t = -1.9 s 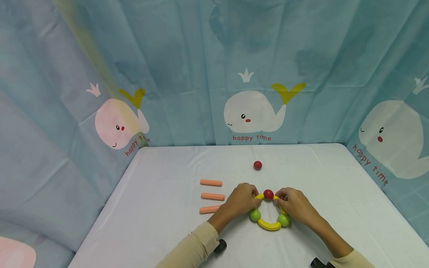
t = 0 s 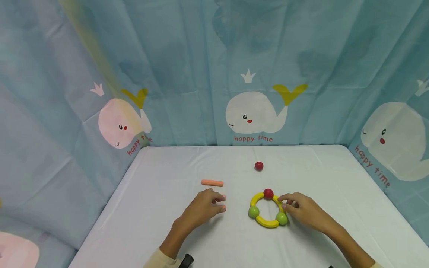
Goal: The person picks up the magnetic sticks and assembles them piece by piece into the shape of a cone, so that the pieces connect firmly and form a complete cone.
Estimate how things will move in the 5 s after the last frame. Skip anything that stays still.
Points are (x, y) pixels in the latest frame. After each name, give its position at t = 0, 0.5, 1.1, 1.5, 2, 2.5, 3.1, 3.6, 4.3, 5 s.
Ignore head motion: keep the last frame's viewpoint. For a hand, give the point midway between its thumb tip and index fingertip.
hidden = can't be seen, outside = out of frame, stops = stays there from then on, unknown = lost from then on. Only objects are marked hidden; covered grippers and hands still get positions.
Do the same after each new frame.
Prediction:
orange magnetic stick: (214, 210) (215, 210) (215, 208) (217, 202) (221, 192) (232, 186) (250, 179) (259, 182) stops
left hand: (221, 207) (210, 212) (209, 210) (212, 205) (217, 196) (230, 191) (248, 182) (257, 182) (255, 189) (257, 221)
right hand: (276, 206) (268, 197) (269, 199) (272, 198) (275, 201) (275, 205) (276, 207) (275, 208) (275, 208) (270, 204)

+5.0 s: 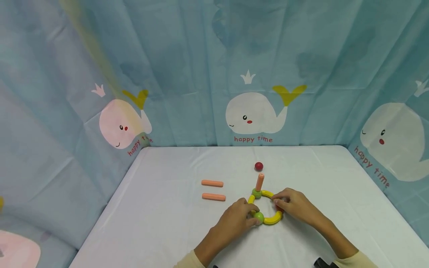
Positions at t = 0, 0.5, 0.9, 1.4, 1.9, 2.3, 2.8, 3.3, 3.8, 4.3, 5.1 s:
orange magnetic stick: (259, 182) (266, 182) (269, 183) (272, 185) (273, 188) stops
orange magnetic stick: (214, 197) (214, 197) (214, 197) (214, 197) (214, 197) (215, 197) (216, 196) (231, 185) (248, 184) stops
left hand: (257, 221) (249, 213) (245, 209) (241, 201) (233, 198) (213, 200) (209, 201) (228, 189) (246, 186) (246, 187) (249, 211)
right hand: (270, 204) (273, 208) (273, 207) (269, 215) (264, 221) (264, 220) (264, 220) (264, 221) (264, 220) (263, 220) (271, 200)

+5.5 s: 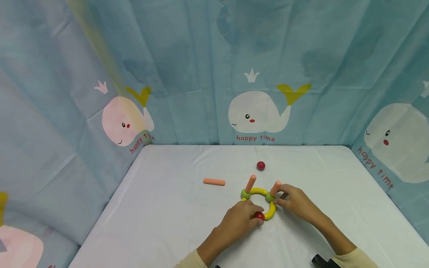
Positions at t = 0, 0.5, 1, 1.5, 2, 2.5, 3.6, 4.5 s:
orange magnetic stick: (275, 188) (277, 193) (278, 199) (272, 205) (271, 206) (264, 211) stops
orange magnetic stick: (251, 183) (254, 181) (260, 180) (264, 182) (266, 183) (270, 189) stops
orange magnetic stick: (214, 182) (214, 182) (214, 182) (214, 182) (214, 182) (214, 182) (216, 181) (231, 177)
left hand: (260, 220) (254, 218) (246, 211) (241, 207) (239, 206) (238, 201) (206, 185) (227, 184)
right hand: (270, 200) (271, 205) (273, 214) (271, 212) (268, 210) (266, 217) (265, 220) (265, 220)

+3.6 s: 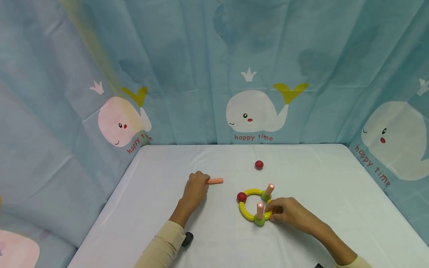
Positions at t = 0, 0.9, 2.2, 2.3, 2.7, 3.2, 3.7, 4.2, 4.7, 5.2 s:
orange magnetic stick: (214, 181) (229, 177) (245, 188) stops
left hand: (205, 185) (225, 184) (242, 193) (242, 193) (242, 193) (242, 194) (241, 196) (240, 198) stops
right hand: (264, 219) (264, 220) (263, 219) (263, 219) (263, 218) (264, 216) (264, 215) (272, 194) (266, 171) (258, 167)

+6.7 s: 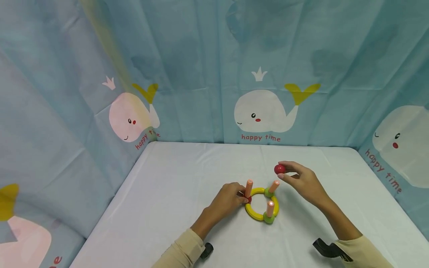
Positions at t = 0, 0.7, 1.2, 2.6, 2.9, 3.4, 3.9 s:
red magnetic ball: (280, 170) (277, 177) (275, 177) (264, 180) stops
left hand: (245, 201) (245, 201) (248, 195) (254, 196) stops
right hand: (275, 171) (274, 179) (272, 179) (262, 183) (266, 184) (270, 196) (265, 211)

